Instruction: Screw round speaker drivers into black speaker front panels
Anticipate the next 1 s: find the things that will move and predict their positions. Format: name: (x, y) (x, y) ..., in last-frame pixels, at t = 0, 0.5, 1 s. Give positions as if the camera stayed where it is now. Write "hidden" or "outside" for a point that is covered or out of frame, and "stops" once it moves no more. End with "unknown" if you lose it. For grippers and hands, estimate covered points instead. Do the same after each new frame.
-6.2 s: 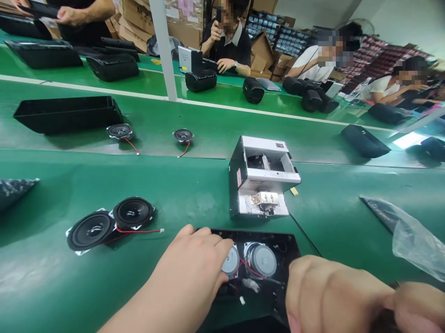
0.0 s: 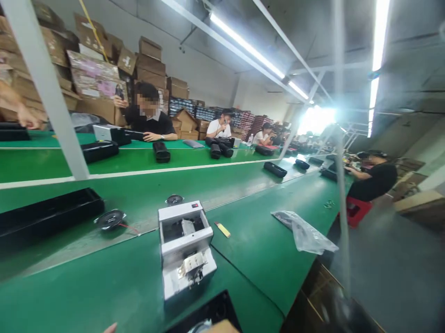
black electric screwdriver: hidden (249, 225) (205, 225)

